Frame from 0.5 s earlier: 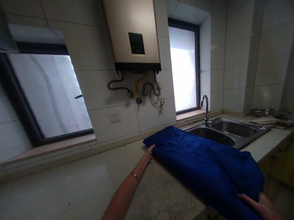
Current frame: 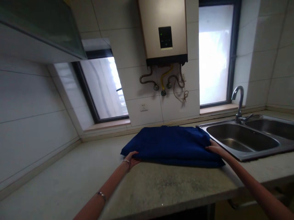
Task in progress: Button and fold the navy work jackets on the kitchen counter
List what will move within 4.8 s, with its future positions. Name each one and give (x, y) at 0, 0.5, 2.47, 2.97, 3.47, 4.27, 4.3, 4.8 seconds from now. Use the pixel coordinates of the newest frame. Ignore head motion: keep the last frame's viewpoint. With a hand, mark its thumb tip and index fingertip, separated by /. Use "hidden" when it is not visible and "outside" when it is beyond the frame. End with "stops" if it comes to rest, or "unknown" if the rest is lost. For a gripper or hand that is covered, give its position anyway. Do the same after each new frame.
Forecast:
navy work jacket with yellow reflective stripes: (171, 146) (162, 145) (164, 177) (165, 179) (163, 188) (165, 192) stops
left hand: (141, 152)/(141, 152) (121, 153)/(118, 153) (112, 159)/(115, 156) (114, 149)/(113, 149) (171, 171)/(173, 158) (165, 169)/(166, 181) (165, 169)/(166, 181) (168, 182)/(167, 169)
right hand: (210, 149)/(206, 143) (185, 158)/(180, 148) (215, 178)/(215, 183) (191, 148)/(197, 153) (170, 169)/(172, 173) (168, 176)/(180, 185) (169, 177)/(181, 186) (171, 174)/(171, 181)

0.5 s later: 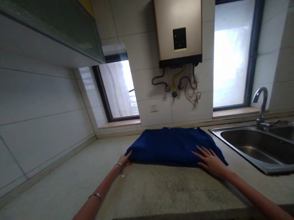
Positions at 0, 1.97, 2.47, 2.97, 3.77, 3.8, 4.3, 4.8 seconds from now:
navy work jacket with yellow reflective stripes: (174, 147) (177, 181) (178, 183) (179, 193) (182, 197) (181, 197) (182, 197) (181, 193)
left hand: (133, 152)/(129, 151) (125, 157)/(127, 154) (127, 147)/(126, 147) (188, 175)/(189, 162) (181, 173)/(182, 185) (182, 173)/(182, 185) (185, 187)/(183, 173) unknown
right hand: (198, 163)/(193, 152) (236, 190)/(236, 196) (206, 153)/(213, 159) (186, 174)/(188, 178) (185, 181)/(198, 192) (185, 181)/(199, 193) (188, 179)/(188, 186) (237, 197)/(228, 198)

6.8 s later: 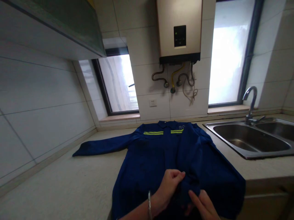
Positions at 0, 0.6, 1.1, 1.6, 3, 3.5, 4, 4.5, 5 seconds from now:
navy work jacket with yellow reflective stripes: (173, 166) (173, 168) (172, 160) (171, 154) (172, 157) (171, 161) (172, 159) (171, 156) (172, 155)
left hand: (186, 172)/(185, 184) (164, 155)/(166, 154) (172, 148)/(172, 144) (165, 134)/(167, 132) (174, 136)/(175, 138) (188, 149)/(187, 145) (183, 148)/(185, 149) (185, 148)/(186, 149) (173, 133)/(175, 132)
right hand: (193, 197)/(185, 195) (237, 128)/(233, 124) (169, 131)/(169, 131) (169, 129)/(168, 130) (182, 139)/(182, 138) (184, 139)/(183, 140) (184, 135)/(183, 135) (171, 124)/(170, 122) (174, 125)/(169, 122)

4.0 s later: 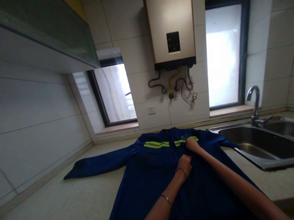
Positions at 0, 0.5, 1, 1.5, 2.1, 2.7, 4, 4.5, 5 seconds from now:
navy work jacket with yellow reflective stripes: (177, 175) (176, 171) (177, 170) (176, 173) (175, 173) (178, 181) (185, 206) (189, 214) (189, 218)
left hand: (189, 161)/(191, 161) (191, 161)/(192, 161) (176, 144)/(177, 142) (170, 135)/(170, 136) (171, 141)/(173, 143) (182, 202)/(181, 206) outside/(195, 202) (186, 209)/(191, 209) outside
right hand: (187, 145)/(187, 144) (172, 133)/(172, 130) (175, 133)/(170, 130) (171, 133)/(168, 132) (169, 121)/(169, 122) (172, 135)/(167, 132) unknown

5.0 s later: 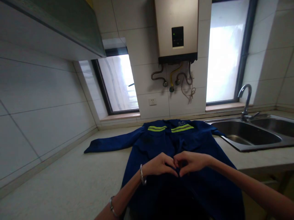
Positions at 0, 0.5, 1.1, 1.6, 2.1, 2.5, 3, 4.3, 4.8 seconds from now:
navy work jacket with yellow reflective stripes: (177, 167) (178, 167) (176, 168) (177, 168) (176, 167) (177, 166) (177, 167) (177, 166) (173, 161)
left hand: (178, 177)/(178, 175) (175, 157)/(173, 162) (182, 172)/(187, 170) (184, 180)/(182, 186) (182, 185)/(178, 176) (178, 162)/(175, 163) (195, 187)/(190, 179) (175, 162)/(179, 160) (144, 161)/(141, 164)
right hand: (182, 178)/(179, 171) (178, 157)/(187, 160) (189, 161)/(197, 168) (192, 173)/(200, 183) (189, 171)/(175, 164) (187, 167)/(182, 167) (190, 156)/(185, 156) (184, 179)/(179, 177) (180, 154)/(178, 157)

